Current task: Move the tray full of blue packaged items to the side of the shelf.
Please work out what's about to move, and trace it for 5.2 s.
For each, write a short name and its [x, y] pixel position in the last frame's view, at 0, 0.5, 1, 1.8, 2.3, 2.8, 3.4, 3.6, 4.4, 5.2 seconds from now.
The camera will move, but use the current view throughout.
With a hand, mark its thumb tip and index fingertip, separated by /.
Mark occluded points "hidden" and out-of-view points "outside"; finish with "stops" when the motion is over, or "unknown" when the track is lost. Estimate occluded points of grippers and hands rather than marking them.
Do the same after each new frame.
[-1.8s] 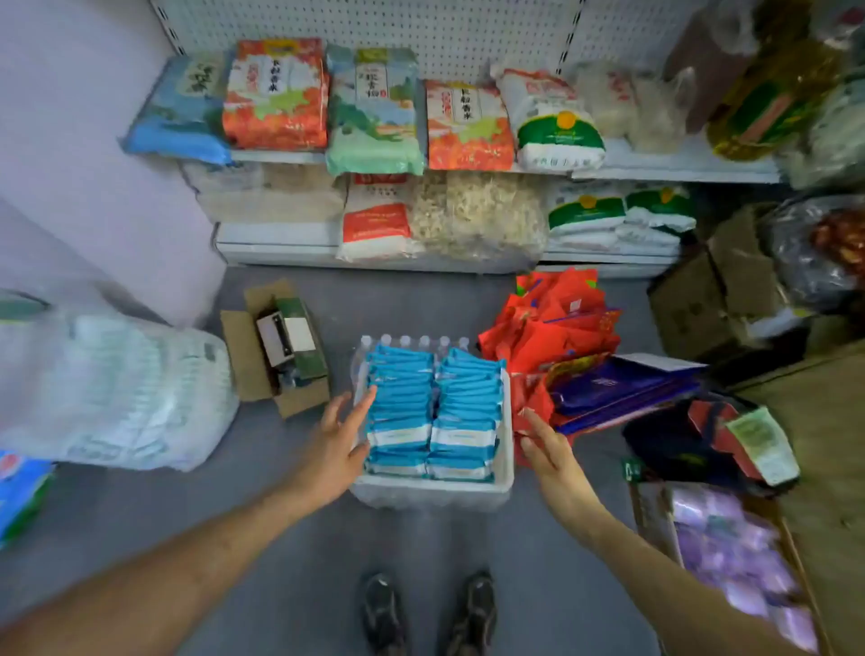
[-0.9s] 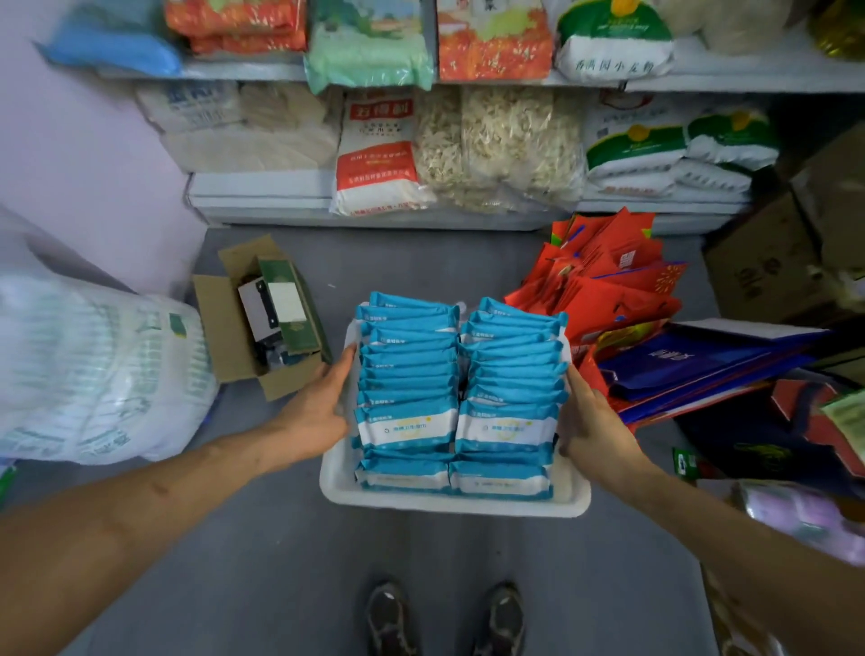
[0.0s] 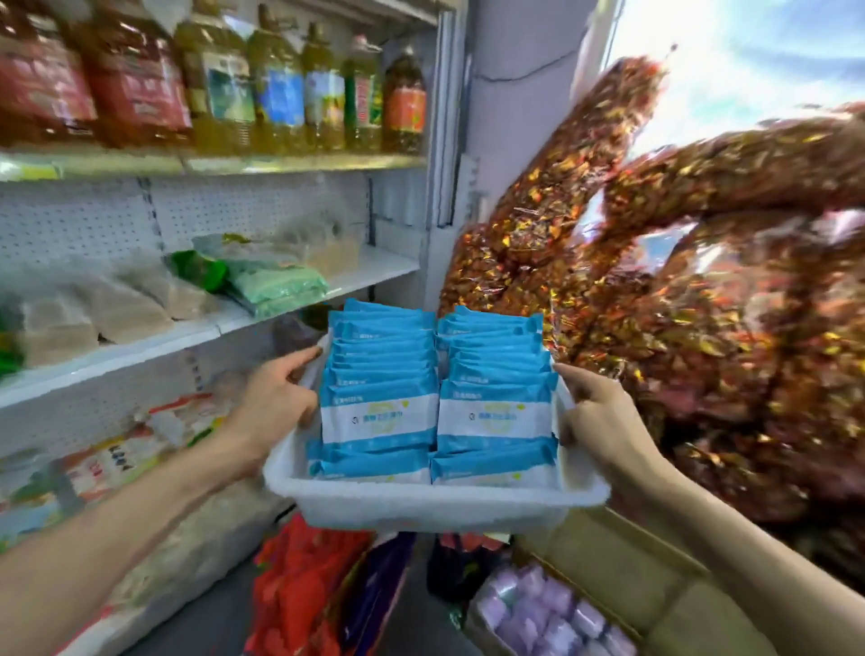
white plastic tray of blue packets: [435, 419] outside hidden hidden hidden hidden hidden hidden hidden hidden
left hand: [318, 411]/[328, 348] [824, 485]/outside unknown
right hand: [575, 428]/[542, 362] outside unknown

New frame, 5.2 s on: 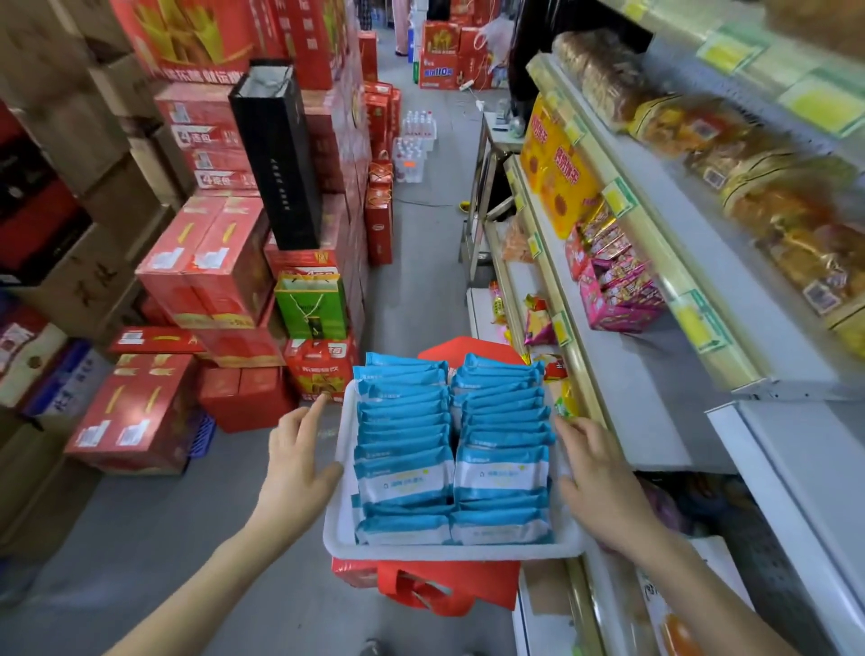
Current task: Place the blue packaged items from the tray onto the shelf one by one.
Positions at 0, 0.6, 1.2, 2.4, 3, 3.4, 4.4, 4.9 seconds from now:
blue and white wipes packet: [501, 473] [501, 473] [495, 475] outside outside outside hidden hidden
blue and white wipes packet: [404, 480] [404, 480] [412, 474] outside hidden hidden outside hidden
left hand: [335, 468]/[324, 400] [377, 495]/[409, 471] [395, 498]/[431, 502] outside outside outside outside outside
right hand: [563, 474]/[558, 414] [530, 482]/[511, 473] [503, 496]/[481, 489] outside outside outside unknown

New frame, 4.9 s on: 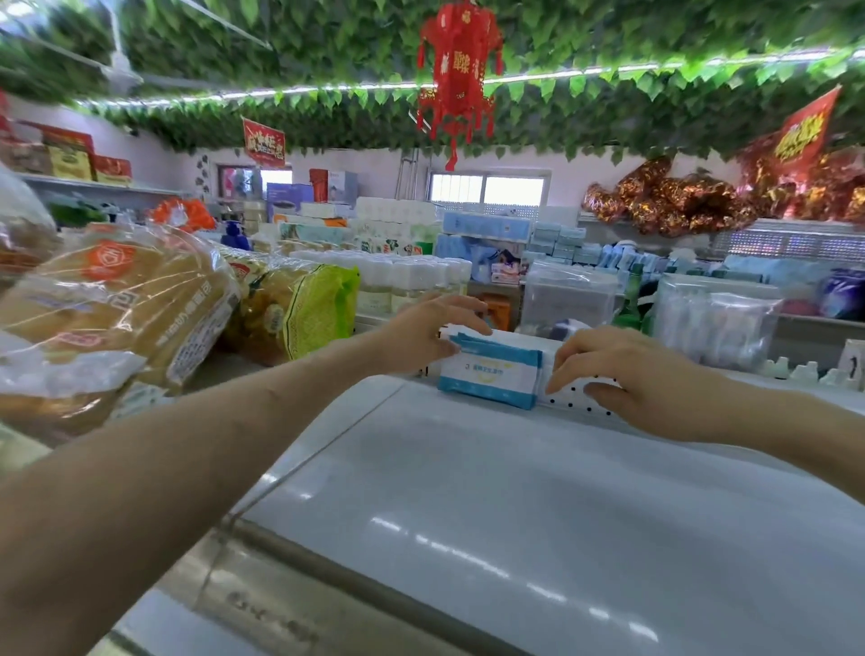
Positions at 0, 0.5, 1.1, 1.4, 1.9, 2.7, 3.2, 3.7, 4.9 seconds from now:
blue and white wipes packet: hidden hidden outside outside outside outside [475, 375] [482, 376] hidden
blue and white wipes packet: hidden hidden hidden hidden hidden outside [291, 373] [336, 378] [481, 383]
left hand: [453, 350]/[486, 336] [15, 438]/[81, 391] unknown
right hand: [587, 395]/[548, 393] [150, 456]/[107, 443] outside outside outside outside [494, 361]/[455, 364] [508, 368]/[469, 368] [500, 359]/[483, 356]

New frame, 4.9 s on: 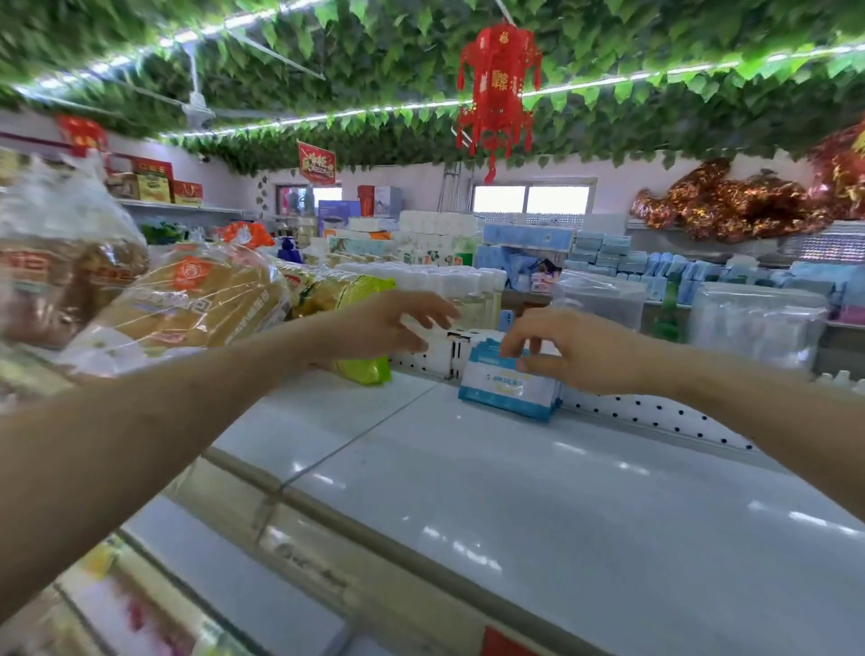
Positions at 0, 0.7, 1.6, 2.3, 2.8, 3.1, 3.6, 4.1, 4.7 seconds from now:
blue and white wipes packet: hidden outside outside outside outside [420, 362] [506, 387] [530, 370] hidden
blue and white wipes packet: hidden hidden hidden hidden outside [131, 492] [370, 404] [488, 387] [494, 389]
left hand: [418, 346]/[457, 318] outside unknown
right hand: [519, 362]/[503, 359] outside outside outside [66, 446]/outside [434, 371]/[399, 358] [513, 398]/[480, 383] [564, 357]/[540, 333] [557, 351]/[532, 337]

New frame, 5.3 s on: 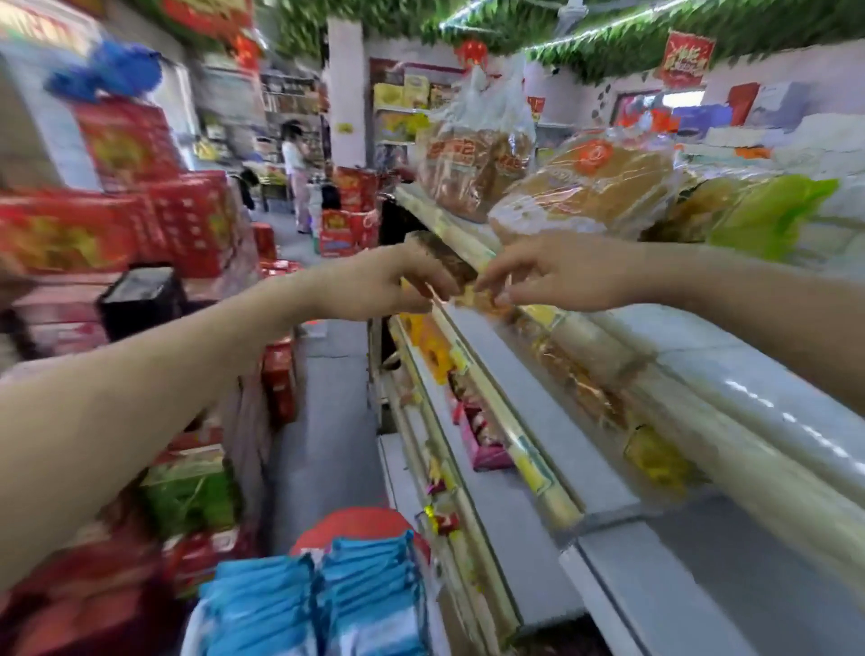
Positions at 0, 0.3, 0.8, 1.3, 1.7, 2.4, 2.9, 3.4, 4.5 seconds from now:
blue and white wipes packet: hidden [369, 644] [369, 644] [366, 650] [364, 642] [547, 289] outside outside hidden
blue and white wipes packet: hidden outside outside outside outside [414, 296] [712, 291] [784, 309] outside
left hand: [429, 303]/[457, 295] [247, 482]/[285, 457] outside outside outside [397, 287]/[447, 295] [688, 281]/[771, 290] [765, 300]/[834, 311] [854, 314]/outside
right hand: [497, 294]/[477, 292] [363, 443]/[347, 441] [393, 649]/[364, 655] outside [391, 641]/outside [555, 295]/[519, 276] outside outside outside

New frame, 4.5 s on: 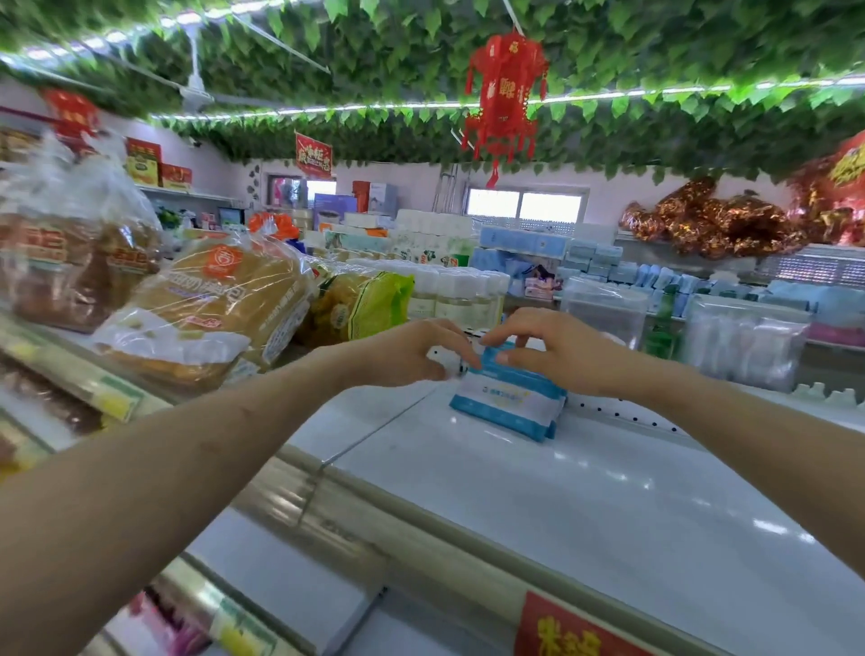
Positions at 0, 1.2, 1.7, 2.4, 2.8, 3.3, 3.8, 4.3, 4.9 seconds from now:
blue and white wipes packet: hidden outside outside outside [329, 385] [494, 407] [504, 405] hidden hidden
blue and white wipes packet: hidden outside outside outside [133, 409] [342, 389] [385, 391] [497, 411] [506, 416]
right hand: [499, 356]/[481, 345] outside outside outside [346, 385]/[306, 378] [506, 406]/[463, 392] [523, 416]/[479, 391] [609, 391]/[578, 357] [486, 379]/[452, 359]

